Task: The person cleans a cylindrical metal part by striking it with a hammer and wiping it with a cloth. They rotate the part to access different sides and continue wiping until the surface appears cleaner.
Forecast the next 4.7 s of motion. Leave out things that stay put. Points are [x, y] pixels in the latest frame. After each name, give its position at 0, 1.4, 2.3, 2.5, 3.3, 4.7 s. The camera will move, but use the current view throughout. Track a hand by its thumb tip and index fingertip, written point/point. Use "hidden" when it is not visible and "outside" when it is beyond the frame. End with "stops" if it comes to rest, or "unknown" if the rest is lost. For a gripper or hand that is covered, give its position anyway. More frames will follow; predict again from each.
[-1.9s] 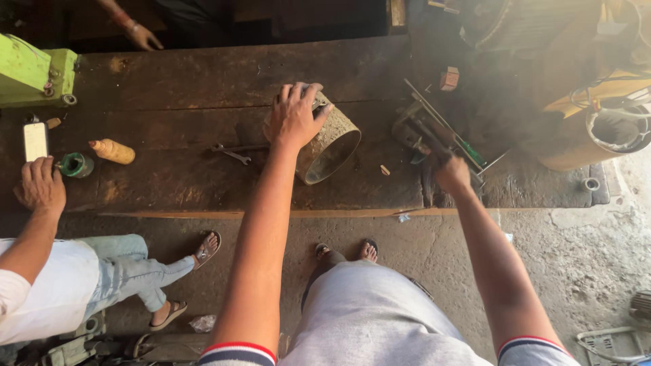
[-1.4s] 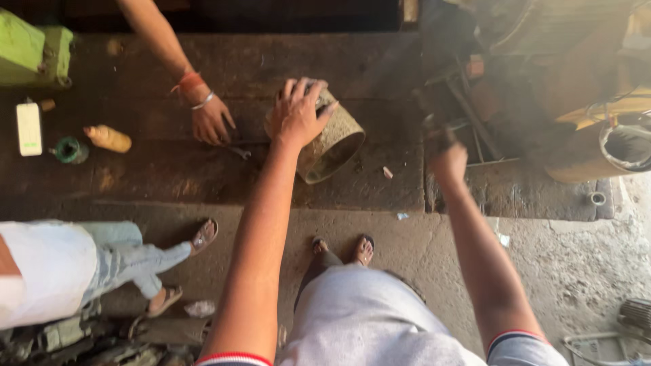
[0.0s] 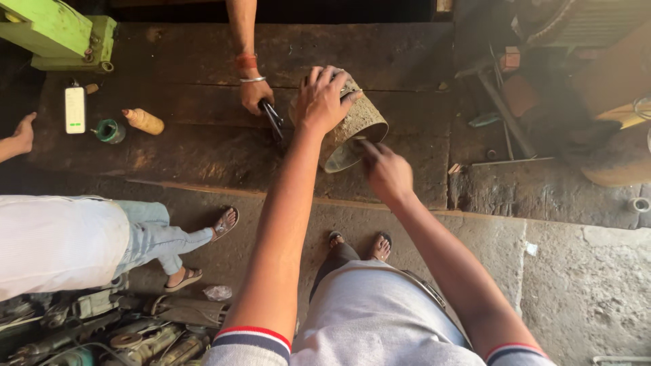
dark-handled brush: [366, 148] [345, 171] [364, 186] [393, 144] [360, 166] [358, 167]
right hand: [367, 163]/[365, 147] [359, 177]/[351, 158] [373, 181]/[372, 165] [375, 166]/[377, 156] [364, 177]/[363, 156] [364, 188]/[359, 169]

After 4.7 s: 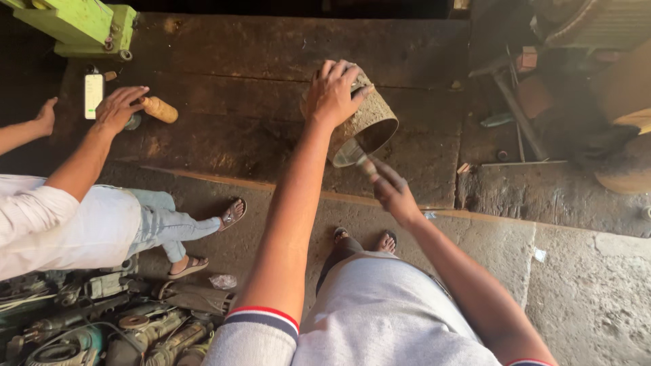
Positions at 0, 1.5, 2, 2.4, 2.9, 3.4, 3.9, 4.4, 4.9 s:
dirty cylindrical metal housing: [358, 117] [319, 100] [348, 101] [359, 103] [353, 111] [350, 115] [350, 117] [349, 115] [352, 112]
dark-handled brush: [367, 167] [438, 193] [431, 193] [366, 171] [406, 145] [401, 137] [399, 164] [399, 151] [397, 130]
left hand: [371, 92]/[358, 75] [367, 85]/[329, 51] [353, 137]/[371, 101] [371, 93]/[356, 76] [366, 83]/[349, 78] [364, 86]/[344, 81] [363, 89]/[343, 77] [363, 85]/[346, 74] [364, 84]/[349, 70]
right hand: [372, 188]/[368, 169] [435, 214]/[443, 197] [428, 210]/[431, 194] [375, 190]/[374, 172] [404, 168]/[407, 147] [403, 164]/[404, 149] [388, 171]/[397, 178] [394, 172]/[407, 178] [400, 152]/[397, 146]

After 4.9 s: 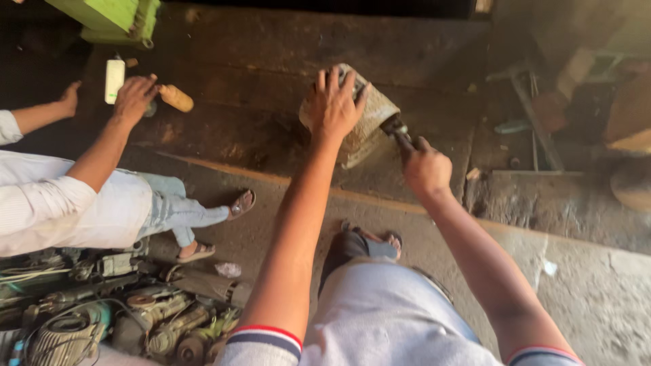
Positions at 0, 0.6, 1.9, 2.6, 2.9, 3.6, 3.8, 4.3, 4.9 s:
dark-handled brush: [400, 135] [392, 146] [376, 174] [384, 161] [398, 136] [376, 146] [380, 141] [375, 172] [374, 172]
left hand: [365, 88]/[350, 73] [363, 92]/[346, 78] [364, 90]/[349, 77] [365, 91]/[349, 81] [365, 90]/[348, 81] [362, 93]/[347, 82] [363, 93]/[347, 84] stops
right hand: [402, 158]/[400, 151] [405, 165]/[393, 152] [388, 183]/[397, 189] [389, 166]/[385, 155] [401, 156]/[404, 147] [382, 159]/[400, 166] [386, 158]/[375, 145] [379, 183]/[383, 179] [382, 182]/[376, 174]

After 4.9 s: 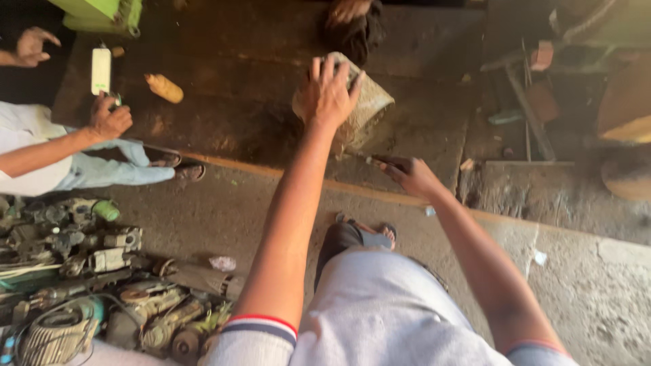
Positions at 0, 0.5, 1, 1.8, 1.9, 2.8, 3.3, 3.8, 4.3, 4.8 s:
dark-handled brush: [374, 162] [387, 156] [376, 158] [406, 129] [385, 176] [377, 139] [372, 139] [369, 138] [387, 152] [371, 131]
right hand: [382, 172]/[376, 164] [384, 167]/[382, 161] [389, 172]/[404, 181] [402, 169]/[416, 173] [396, 173]/[400, 168] [380, 145]/[396, 155] [378, 150]/[375, 137] [372, 140]/[366, 124] [401, 145]/[386, 141] [370, 135]/[366, 127]

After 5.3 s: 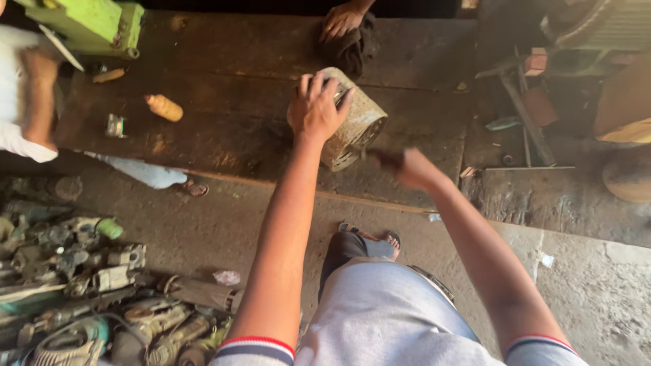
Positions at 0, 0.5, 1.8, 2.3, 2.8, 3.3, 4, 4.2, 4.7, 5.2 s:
dirty cylindrical metal housing: [341, 119] [342, 120] [342, 123] [344, 123] [338, 117] [342, 123] [340, 120] [342, 123] [353, 104] [344, 108]
dark-handled brush: [379, 156] [377, 177] [396, 145] [395, 189] [431, 141] [393, 137] [431, 176] [424, 176] [418, 164] [399, 151]
left hand: [353, 93]/[336, 86] [353, 92]/[337, 85] [352, 94]/[335, 87] [356, 95]/[340, 83] [348, 90]/[331, 82] [355, 93]/[336, 82] [350, 106]/[341, 77] [349, 97]/[338, 83] [333, 80]/[329, 70] [320, 100]/[323, 81]
right hand: [382, 164]/[371, 150] [381, 177]/[382, 163] [397, 167]/[392, 151] [389, 184]/[386, 171] [433, 167]/[434, 154] [389, 169]/[387, 160] [431, 186]/[437, 178] [418, 182]/[425, 172] [405, 170]/[406, 155] [391, 155]/[393, 139]

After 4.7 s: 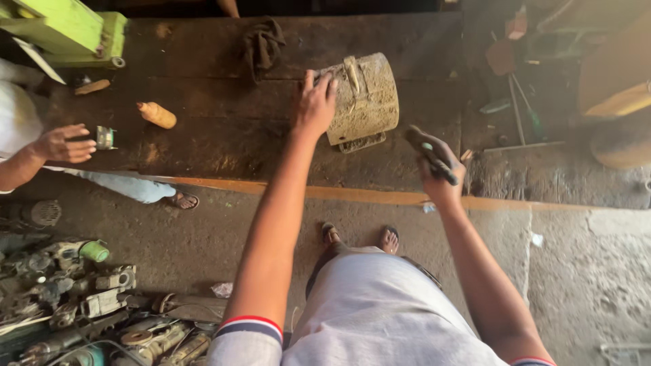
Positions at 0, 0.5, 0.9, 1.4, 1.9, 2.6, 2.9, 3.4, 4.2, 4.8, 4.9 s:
dirty cylindrical metal housing: [359, 100] [351, 104] [351, 101] [349, 98] [350, 102] [352, 98] [342, 100] [353, 101] [343, 112] stops
dark-handled brush: [429, 153] [412, 140] [436, 149] [401, 157] [391, 162] [356, 162] [412, 125] [414, 143] [320, 104] [332, 143] [342, 163]
left hand: [338, 78]/[332, 69] [326, 98]/[327, 80] [328, 97]/[328, 81] [328, 95]/[329, 78] [328, 97]/[329, 79] [328, 92]/[330, 74] [295, 123]/[289, 107] [340, 114]/[342, 106] [277, 299]/[262, 305] [276, 275]/[273, 272] [271, 264]/[269, 260]
right hand: [417, 160]/[417, 144] [404, 145]/[407, 129] [410, 148]/[405, 142] [381, 165]/[383, 150] [388, 166]/[387, 154] [355, 163]/[351, 152] [402, 126]/[400, 121] [407, 143]/[407, 134] [319, 116]/[306, 100] [338, 155]/[328, 148] [346, 171]/[334, 165]

